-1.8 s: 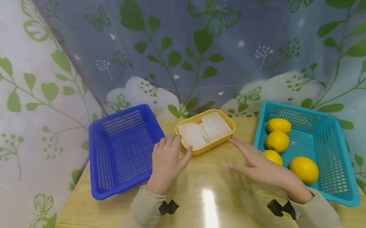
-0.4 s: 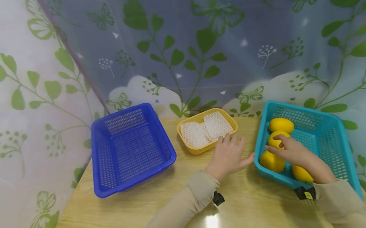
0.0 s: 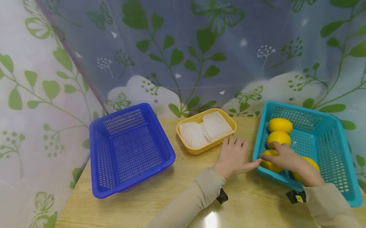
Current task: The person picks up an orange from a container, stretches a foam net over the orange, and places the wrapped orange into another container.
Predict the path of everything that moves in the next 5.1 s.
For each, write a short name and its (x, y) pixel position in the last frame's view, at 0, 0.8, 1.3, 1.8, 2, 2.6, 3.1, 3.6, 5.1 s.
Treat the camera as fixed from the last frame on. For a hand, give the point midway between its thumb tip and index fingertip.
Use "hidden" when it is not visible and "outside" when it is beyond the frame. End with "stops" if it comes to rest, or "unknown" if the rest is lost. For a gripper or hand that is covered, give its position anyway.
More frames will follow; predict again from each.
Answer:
orange: (271, 161) (269, 159) (270, 159) (269, 158) (270, 157) (271, 152) (262, 149) (241, 154) (213, 179)
left hand: (248, 152) (249, 154) (249, 153) (249, 153) (250, 154) (246, 148) (233, 158) (220, 167) (214, 175)
right hand: (262, 148) (263, 155) (263, 156) (262, 154) (263, 154) (263, 149) (254, 146) (235, 153) (212, 174)

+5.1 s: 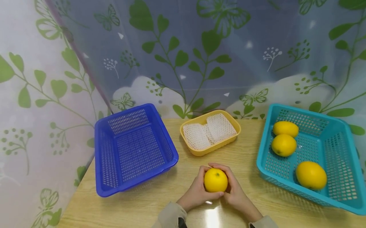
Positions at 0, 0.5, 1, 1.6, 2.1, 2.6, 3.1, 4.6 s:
left hand: (217, 177) (217, 178) (218, 178) (216, 175) (214, 172) (209, 166) (200, 147) (199, 141)
right hand: (215, 176) (214, 178) (214, 179) (215, 178) (217, 174) (217, 165) (216, 149) (203, 136)

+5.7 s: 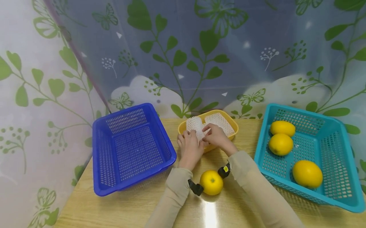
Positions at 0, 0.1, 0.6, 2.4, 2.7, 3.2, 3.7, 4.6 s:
white foam net: (195, 128) (196, 127) (199, 125) (202, 174) (209, 177) (210, 177) (212, 180) (211, 181)
left hand: (198, 136) (197, 135) (193, 129) (198, 160) (194, 161) (191, 162) (194, 165) (197, 168)
right hand: (203, 134) (203, 133) (206, 128) (218, 161) (223, 159) (221, 160) (221, 165) (218, 168)

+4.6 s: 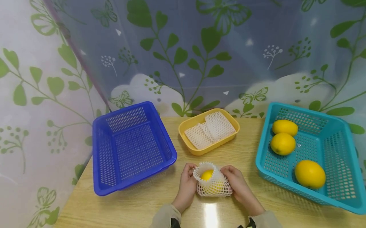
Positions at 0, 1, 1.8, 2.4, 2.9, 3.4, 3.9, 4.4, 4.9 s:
left hand: (198, 168) (198, 169) (214, 177) (210, 178) stops

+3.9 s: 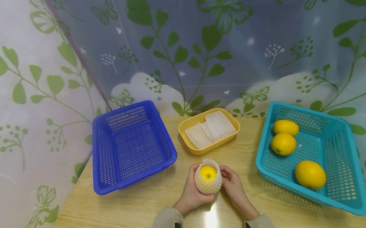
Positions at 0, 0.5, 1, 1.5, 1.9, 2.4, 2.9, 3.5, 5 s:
orange: (208, 178) (208, 178) (208, 179) (208, 178) (209, 176) (211, 175) (212, 173) (211, 170) (185, 162)
white foam net: (208, 179) (209, 178) (208, 180) (210, 181) (211, 179) (213, 178) (213, 176) (212, 174) (186, 168)
left hand: (209, 175) (210, 175) (210, 176) (210, 176) (208, 173) (207, 171) (206, 170) (204, 164) (188, 159)
right hand: (213, 169) (214, 168) (217, 168) (218, 171) (220, 168) (220, 166) (220, 166) (220, 165) (200, 160)

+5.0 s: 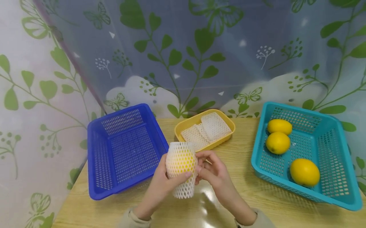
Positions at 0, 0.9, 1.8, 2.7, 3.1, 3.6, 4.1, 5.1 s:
orange: (181, 163) (122, 146) (117, 133) (115, 138) (113, 139) (112, 139) stops
white foam net: (182, 168) (122, 150) (117, 136) (116, 141) (114, 143) (110, 144) stops
left hand: (184, 160) (128, 142) (121, 131) (117, 134) (117, 132) (125, 126) (161, 130) (199, 138)
right hand: (195, 160) (164, 148) (166, 147) (169, 150) (169, 151) (169, 150) (179, 146) (215, 137)

